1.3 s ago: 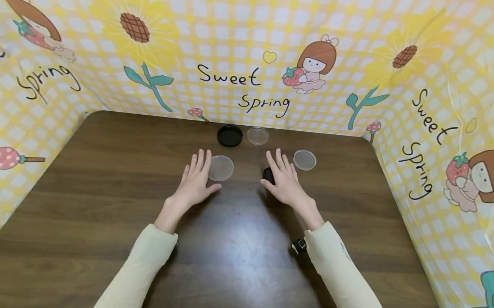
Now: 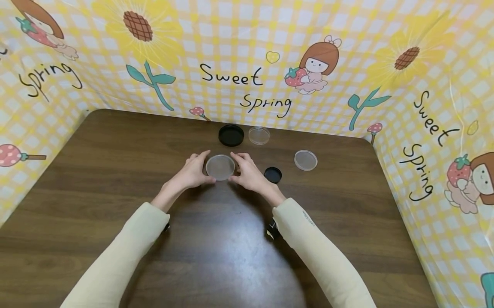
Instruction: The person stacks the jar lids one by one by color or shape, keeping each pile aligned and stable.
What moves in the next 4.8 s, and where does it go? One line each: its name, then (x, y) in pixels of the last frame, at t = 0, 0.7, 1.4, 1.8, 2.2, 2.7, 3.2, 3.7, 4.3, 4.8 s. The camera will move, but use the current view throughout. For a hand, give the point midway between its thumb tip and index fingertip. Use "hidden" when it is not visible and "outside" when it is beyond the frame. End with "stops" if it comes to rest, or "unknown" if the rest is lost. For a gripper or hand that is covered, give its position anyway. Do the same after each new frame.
large clear plastic lid: (220, 167) (221, 168) (221, 169) (223, 172) (228, 178) (237, 190) (249, 198) stops
left hand: (205, 164) (207, 166) (208, 168) (211, 172) (215, 178) (225, 190) (236, 196) stops
right hand: (222, 165) (219, 166) (220, 167) (222, 170) (227, 176) (237, 188) (248, 196) (251, 198) stops

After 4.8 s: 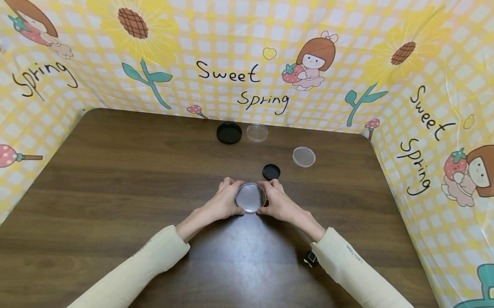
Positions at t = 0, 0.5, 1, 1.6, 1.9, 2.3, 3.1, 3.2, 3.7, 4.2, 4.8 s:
medium frosted plastic lid: (304, 157) (304, 157) (304, 157) (304, 157) (304, 157) (305, 156) (304, 156) (303, 156) (296, 157) (283, 164) (260, 182)
left hand: (237, 197) (233, 190) (237, 176) (261, 155) (277, 150) (287, 151) (290, 155) (289, 155) (283, 155) (272, 162) (249, 182)
right hand: (250, 196) (253, 196) (271, 184) (297, 164) (302, 160) (302, 156) (300, 156) (299, 156) (292, 158) (281, 165) (259, 182)

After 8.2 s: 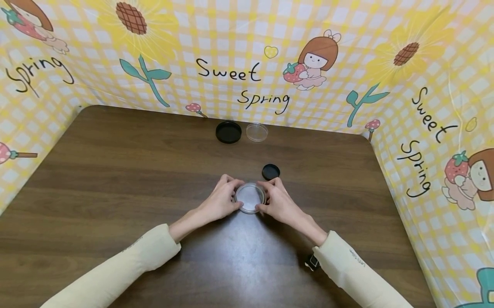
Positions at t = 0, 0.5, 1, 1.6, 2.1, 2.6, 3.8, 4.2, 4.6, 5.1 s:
small clear plastic lid: (257, 132) (257, 132) (257, 132) (259, 133) (262, 133) (262, 135) (256, 161) (253, 177) (252, 192) (251, 197)
left hand: (236, 193) (234, 165) (240, 135) (249, 129) (253, 135) (250, 136) (244, 161) (241, 177) (238, 190) (237, 195)
right hand: (249, 193) (257, 165) (260, 144) (259, 134) (258, 134) (258, 135) (255, 163) (253, 179) (251, 191) (251, 196)

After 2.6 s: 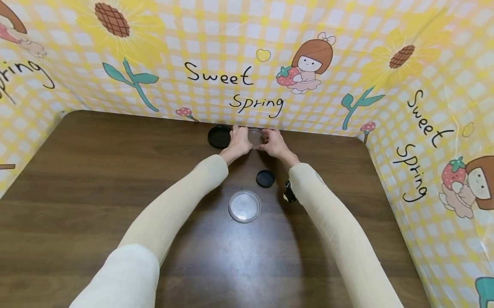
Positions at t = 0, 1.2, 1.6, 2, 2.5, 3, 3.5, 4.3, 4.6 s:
small clear plastic lid: (255, 139) (249, 167) (246, 184) (246, 199) (245, 204) stops
left hand: (243, 140) (237, 168) (234, 184) (231, 198) (230, 204) (230, 204) (229, 201) (200, 148) (206, 138)
right hand: (252, 139) (249, 169) (247, 186) (245, 199) (245, 204) (244, 204) (244, 203) (237, 155) (227, 141)

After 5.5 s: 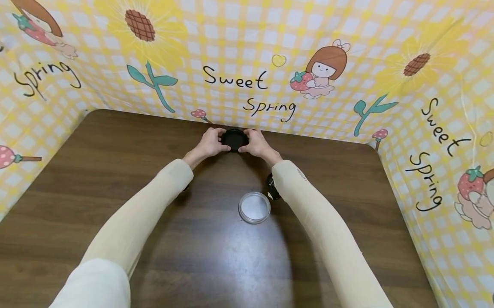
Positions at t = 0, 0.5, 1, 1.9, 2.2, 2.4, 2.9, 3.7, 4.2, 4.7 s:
large black lid: (235, 140) (243, 150) (258, 155) (262, 158) stops
small black lid: (270, 181) (270, 181) (270, 181) (270, 181) (270, 181) (270, 181) (270, 181) (278, 181) (274, 175) (261, 155)
left hand: (220, 139) (229, 149) (242, 154) (246, 156) (246, 156) (245, 156) (260, 167) (268, 179) (263, 172) (252, 154)
right hand: (233, 140) (242, 149) (255, 155) (259, 157) (259, 157) (260, 156) (272, 171) (272, 180) (268, 174) (256, 155)

